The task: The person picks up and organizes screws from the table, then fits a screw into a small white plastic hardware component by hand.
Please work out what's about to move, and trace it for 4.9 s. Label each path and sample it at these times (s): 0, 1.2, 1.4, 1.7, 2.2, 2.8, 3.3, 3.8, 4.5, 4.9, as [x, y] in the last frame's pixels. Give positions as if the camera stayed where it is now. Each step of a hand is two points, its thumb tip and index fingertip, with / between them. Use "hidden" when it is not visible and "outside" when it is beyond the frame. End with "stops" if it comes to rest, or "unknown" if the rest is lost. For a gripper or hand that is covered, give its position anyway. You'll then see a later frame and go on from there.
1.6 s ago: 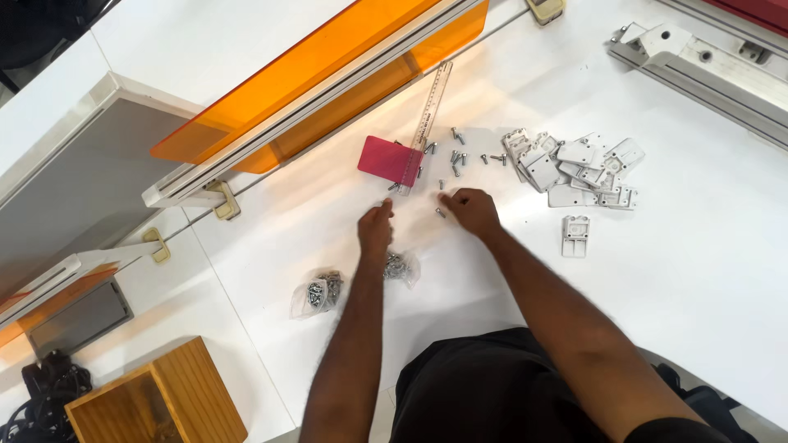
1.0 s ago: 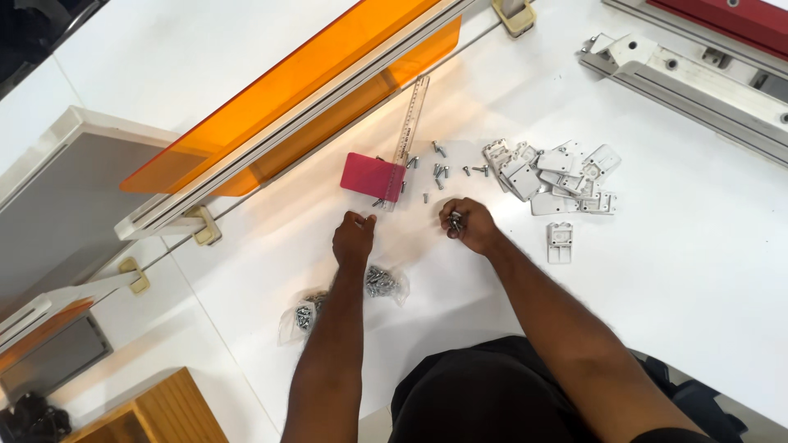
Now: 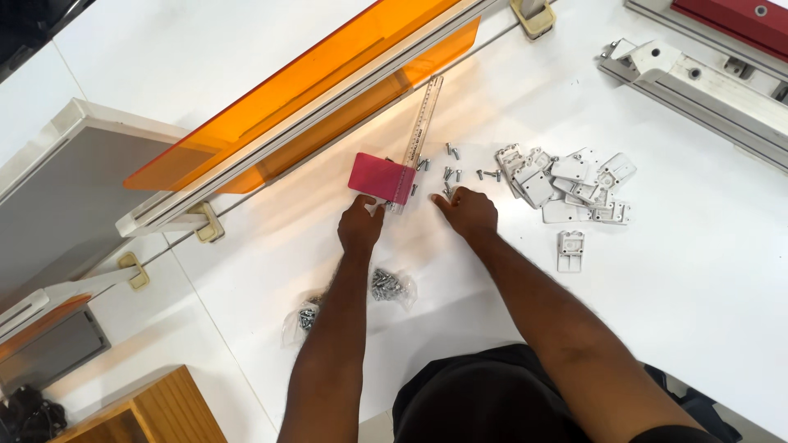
small plastic bag of screws: [390, 287] [390, 287] [390, 287] [390, 287] [390, 287] [390, 287] [390, 287] [398, 283] [382, 276] [380, 273]
handful of screws: [456, 204] hidden hidden hidden hidden [431, 252] [422, 287] [474, 291] [413, 302] [404, 301]
left hand: [383, 208]/[373, 204] [424, 197]/[411, 194] [426, 195]/[414, 189] [424, 192]/[415, 191] [424, 198]/[428, 205] [402, 235]/[419, 245] [407, 289]/[437, 282] [422, 316]/[391, 307] [381, 302]/[378, 304] [378, 302]/[375, 307]
right hand: [433, 199]/[456, 211] [443, 174]/[458, 173] [444, 178]/[452, 171] [447, 186]/[454, 182] [455, 215]/[458, 224] [448, 228]/[434, 232] [421, 252]/[408, 253] [474, 270]/[454, 268] [406, 289]/[399, 291] [396, 289]/[388, 292]

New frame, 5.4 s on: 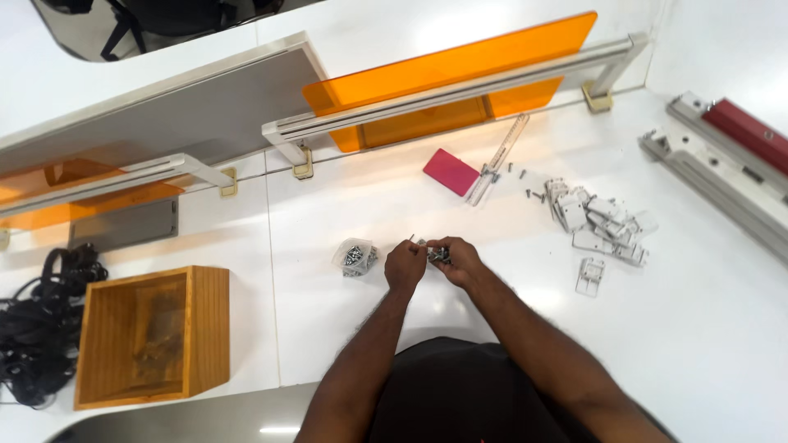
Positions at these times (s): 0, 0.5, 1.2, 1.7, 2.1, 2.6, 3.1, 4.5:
small plastic bag of screws: [422, 249] [422, 247] [424, 254] [419, 267] [417, 265] [424, 263] [432, 261] [441, 265]
left hand: [424, 247]/[418, 251] [422, 248]/[417, 254] [423, 261]/[419, 267] [417, 280]/[414, 284] [421, 273]/[416, 275] unknown
right hand: [440, 242]/[431, 243] [441, 243]/[434, 243] [435, 243]/[429, 251] [405, 241]/[398, 235] [406, 246]/[412, 238] [422, 240]/[426, 237] [424, 273]/[424, 266] [475, 275]/[477, 264]

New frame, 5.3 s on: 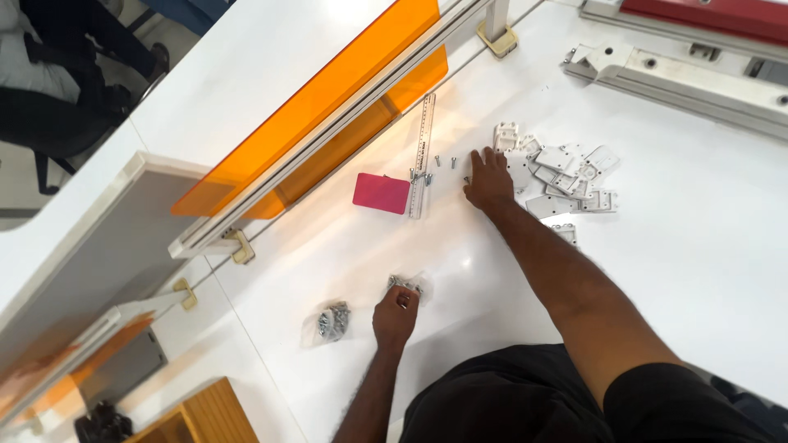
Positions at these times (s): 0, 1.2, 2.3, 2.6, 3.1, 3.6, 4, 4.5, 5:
clear plastic ruler: [422, 156] [422, 156] [422, 156] [429, 149] [453, 152] stops
left hand: [416, 294]/[410, 297] [427, 417]/[439, 419] [449, 191]/[436, 172] [433, 180]/[419, 164] [468, 164]/[447, 153] [490, 185]/[487, 174] [471, 281]/[465, 270] [445, 335]/[443, 325] [399, 309]/[417, 304]
right hand: [468, 190]/[476, 154] [474, 213]/[482, 184] [476, 207]/[471, 202] [485, 217]/[481, 208] [488, 220]/[485, 213] [492, 231]/[487, 221] [483, 236]/[474, 219] [481, 248]/[479, 245] [477, 241]/[478, 239]

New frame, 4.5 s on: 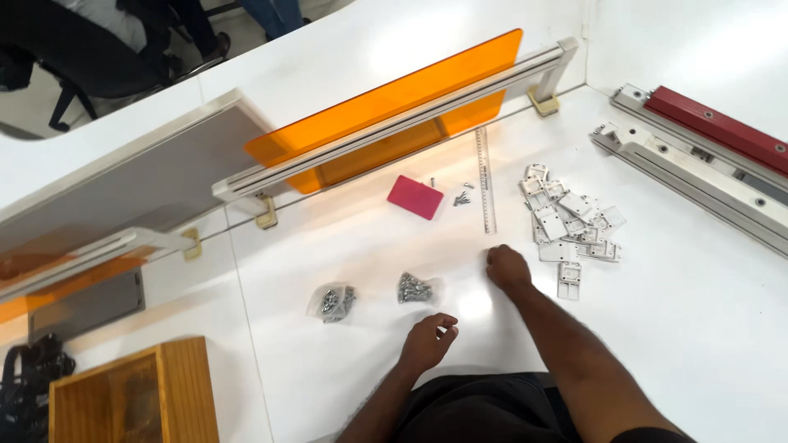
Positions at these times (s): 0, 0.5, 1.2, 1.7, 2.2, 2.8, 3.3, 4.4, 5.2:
left hand: [455, 330]/[454, 323] [417, 298]/[431, 300] [436, 292]/[444, 305] [449, 254]/[455, 263] [458, 230]/[443, 224] [447, 230]/[448, 239] [455, 205]/[452, 220] [432, 222]/[423, 220] [391, 256]/[382, 241]
right hand: [493, 266]/[491, 263] [498, 253]/[498, 252] [475, 269]/[475, 262] [523, 208]/[522, 204] [534, 205]/[531, 197] [519, 223]/[519, 221] [542, 169]/[552, 163] [464, 178]/[472, 175] [447, 207]/[440, 207]

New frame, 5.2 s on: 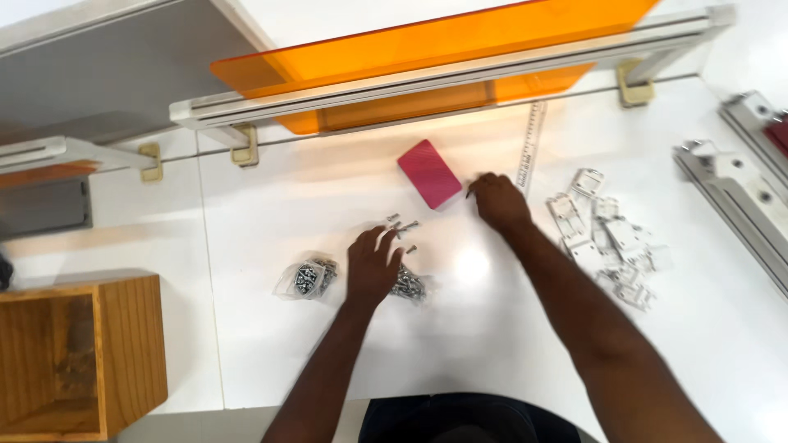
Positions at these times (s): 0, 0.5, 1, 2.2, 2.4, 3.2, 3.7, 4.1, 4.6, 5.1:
white plastic bracket: [603, 316] [603, 316] [619, 298] [593, 309] stops
white plastic bracket: hidden hidden hidden hidden hidden [551, 275] [485, 331] [459, 339] [449, 331] [462, 313]
silver screw: hidden hidden hidden hidden hidden hidden [500, 336] [475, 372] [463, 360] [480, 319]
left hand: [401, 250]/[393, 230] [420, 314]/[416, 291] [428, 326]/[426, 304] [473, 341]/[467, 322] [433, 351]/[426, 334] [510, 346]/[496, 296] [488, 360]/[485, 301] [457, 359]/[467, 305] [441, 348]/[458, 301] [454, 322]/[467, 284]
right hand: [480, 194]/[471, 191] [480, 234]/[486, 217] [596, 288]/[612, 279] [538, 270]/[563, 253] [592, 227]/[609, 214] [569, 286]/[562, 269] [515, 338]/[498, 337] [479, 385]/[479, 365] [460, 381]/[470, 356] [489, 332]/[486, 319]

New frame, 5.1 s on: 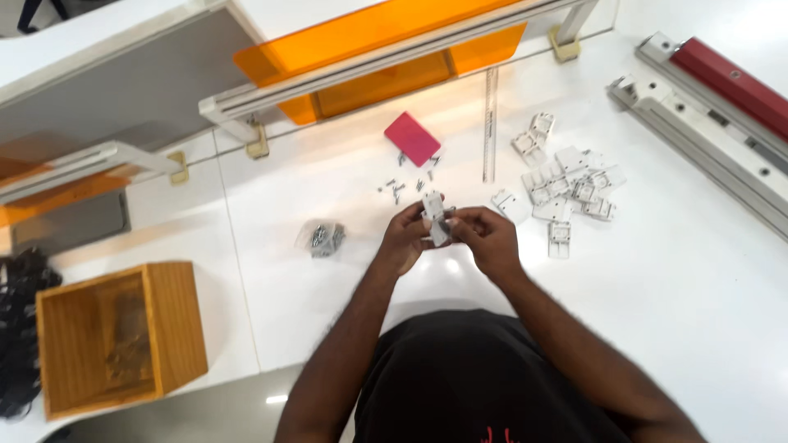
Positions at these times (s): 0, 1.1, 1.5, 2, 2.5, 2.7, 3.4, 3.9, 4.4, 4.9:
white plastic bracket: [435, 218] [432, 219] [428, 224] [423, 230] [424, 231] [422, 232] [404, 233] [412, 239] [424, 234] [415, 232]
silver screw: [448, 218] [439, 222] [436, 224] [431, 229] [432, 229] [434, 227] [438, 228] [430, 240] stops
left hand: [429, 224]/[438, 201] [430, 240]/[430, 205] [424, 235]/[425, 210] [416, 233]/[424, 214] [416, 233]/[424, 215] [413, 234]/[422, 216] [388, 234]/[417, 212] [396, 239]/[425, 219] [413, 235]/[431, 216] [403, 233]/[424, 212]
right hand: [456, 224]/[454, 220] [444, 214]/[446, 228] [442, 218]/[440, 236] [438, 224]/[439, 236] [436, 226]/[439, 231] [439, 218]/[443, 238] [441, 237]/[445, 228] [431, 250]/[433, 240] [433, 245]/[432, 237] [434, 242]/[431, 231]

